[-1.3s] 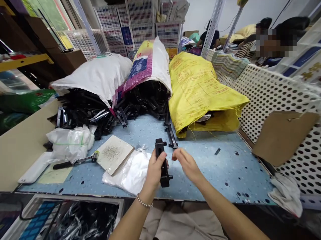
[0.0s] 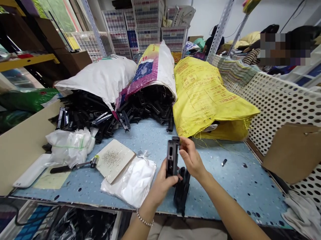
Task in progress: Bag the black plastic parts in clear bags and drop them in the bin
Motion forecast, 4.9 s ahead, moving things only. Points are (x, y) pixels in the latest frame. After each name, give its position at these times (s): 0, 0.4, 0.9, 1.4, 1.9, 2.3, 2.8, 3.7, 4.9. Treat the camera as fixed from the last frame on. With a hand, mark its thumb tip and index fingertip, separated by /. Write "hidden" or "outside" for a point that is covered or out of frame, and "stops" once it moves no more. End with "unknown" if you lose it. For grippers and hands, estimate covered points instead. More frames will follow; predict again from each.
black plastic part: (173, 157) (166, 167) (163, 175) (174, 186) stops
black plastic part: (170, 122) (170, 122) (170, 122) (164, 143) (165, 170) (158, 171) (169, 185) (174, 182) (174, 182)
black plastic part: hidden hidden hidden (167, 120) (167, 120) (167, 120) (168, 119) (148, 177) (166, 179)
left hand: (176, 172)/(173, 158) (167, 160)/(165, 153) (165, 166)/(159, 160) (155, 154)/(161, 152) (165, 161)/(168, 162) (157, 156)/(162, 158) (167, 175)/(161, 161) (151, 158)/(152, 150) (166, 174)/(162, 164)
right hand: (180, 151)/(178, 142) (175, 152)/(173, 159) (167, 140)/(167, 139) (172, 149)/(169, 148) (174, 150)/(173, 159) (164, 196)/(163, 185) (172, 126)/(168, 124) (181, 205)/(165, 208) (155, 123)/(158, 120)

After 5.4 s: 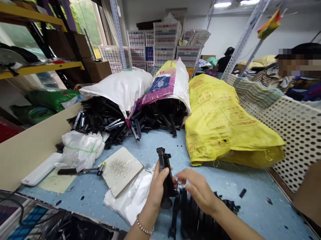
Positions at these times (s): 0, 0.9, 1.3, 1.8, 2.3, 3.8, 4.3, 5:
black plastic part: (226, 212) (226, 212) (231, 210) (229, 233) stops
black plastic part: (207, 223) (207, 223) (218, 208) (210, 225) stops
black plastic part: (190, 215) (195, 228) (197, 208) stops
black plastic part: (175, 217) (175, 217) (175, 217) (175, 217) (175, 217) (178, 201) (180, 199) (156, 233)
black plastic part: (166, 175) (171, 199) (174, 205) (187, 217) (161, 196) hidden hidden hidden
clear plastic bag: hidden hidden hidden (145, 198) (143, 207) hidden hidden hidden
left hand: (169, 167)/(167, 160) (170, 187)/(163, 174) (169, 192)/(168, 185) (153, 208)/(153, 207) (145, 201)/(141, 203) outside (145, 204)/(141, 212) (131, 208)/(142, 189)
right hand: (183, 192)/(175, 180) (192, 211)/(190, 210) (209, 209)/(206, 193) (188, 231)/(185, 215) (166, 200)/(160, 201) (187, 211)/(182, 196) (181, 209)/(178, 199) (163, 237)/(154, 239)

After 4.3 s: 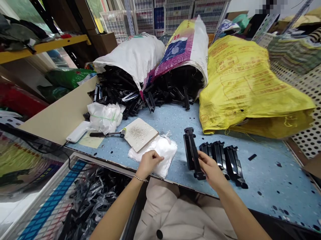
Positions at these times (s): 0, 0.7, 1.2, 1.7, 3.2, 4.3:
black plastic part: (220, 157) (220, 157) (220, 157) (220, 157) (220, 157) (203, 164)
black plastic part: (207, 151) (207, 151) (207, 151) (189, 166) (180, 159) hidden
black plastic part: (193, 153) (172, 173) (137, 200) hidden hidden hidden
clear plastic bag: (161, 156) (159, 155) (134, 189) hidden hidden hidden
left hand: (162, 157)/(158, 162) (151, 158)/(159, 145) (137, 216)/(151, 213) unknown
right hand: (194, 159)/(191, 154) (177, 175)/(170, 177) (181, 186)/(171, 178) (200, 158)/(192, 156) (178, 164)/(172, 165) (212, 152)/(203, 151)

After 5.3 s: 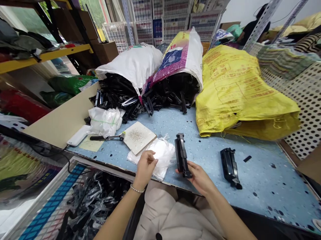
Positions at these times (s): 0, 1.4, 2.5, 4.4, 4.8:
black plastic part: (230, 167) (204, 165) (174, 139) hidden hidden
black plastic part: (183, 103) (183, 103) (183, 103) (179, 120) (190, 145)
right hand: (183, 163)/(180, 164) (216, 165)/(212, 164) (171, 149)/(172, 148) (183, 126)/(180, 129) (200, 142)/(198, 135)

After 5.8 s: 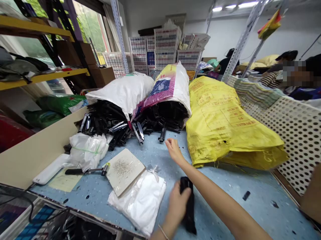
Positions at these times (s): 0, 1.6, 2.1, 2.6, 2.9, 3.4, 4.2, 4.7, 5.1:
black plastic part: (188, 203) (212, 224) stops
black plastic part: (162, 133) (175, 196) (185, 208) (201, 229) stops
black plastic part: hidden hidden (173, 134) (175, 161) (177, 195) (168, 197) (188, 228) stops
black plastic part: hidden hidden (156, 145) (156, 145) (156, 145) (156, 145) (163, 186) (173, 222) (171, 218)
left hand: (187, 188)/(184, 181) (173, 183)/(169, 176) unknown
right hand: (168, 143)/(167, 144) (174, 146)/(172, 146) (172, 132)/(174, 133) (183, 174)/(181, 171) (182, 168)/(181, 177) (166, 165)/(163, 166) (168, 218)/(157, 217) (181, 186)/(179, 190) (181, 192)/(182, 187)

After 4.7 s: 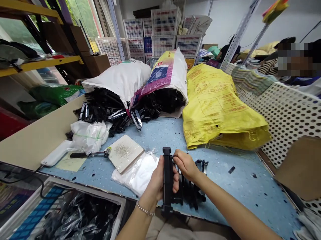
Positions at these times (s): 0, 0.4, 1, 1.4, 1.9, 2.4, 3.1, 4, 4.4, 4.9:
black plastic part: (201, 181) (201, 181) (201, 181) (201, 181) (201, 181) (201, 181) (201, 181) (201, 181) (208, 170) (219, 185)
black plastic part: (191, 190) (191, 190) (191, 190) (191, 190) (191, 190) (191, 190) (189, 182) (204, 187) (199, 175) (209, 189)
black plastic part: (180, 189) (180, 189) (180, 189) (180, 189) (180, 189) (180, 189) (178, 179) (192, 185) stops
black plastic part: (167, 181) (166, 179) (165, 177) (170, 178) (164, 177) (158, 170) (177, 180) stops
black plastic part: (136, 119) (136, 119) (136, 119) (136, 119) (136, 119) (136, 119) (135, 115) (163, 179) (172, 188) (164, 230)
left hand: (162, 155)/(177, 172) (163, 156)/(179, 177) (172, 166)/(169, 158) (174, 165)/(176, 164) (171, 163)/(169, 160) (159, 158)/(159, 155) (145, 121)/(133, 115) (166, 170)/(167, 169) (168, 173)/(171, 182) (163, 196)/(172, 234)
right hand: (175, 160)/(174, 164) (175, 165)/(177, 163) (174, 160)/(176, 166) (176, 167)/(181, 167) (172, 162)/(176, 161) (167, 183)/(169, 188) (187, 170)/(184, 171) (166, 197)/(165, 191) (201, 182)/(203, 172) (186, 221)/(173, 204)

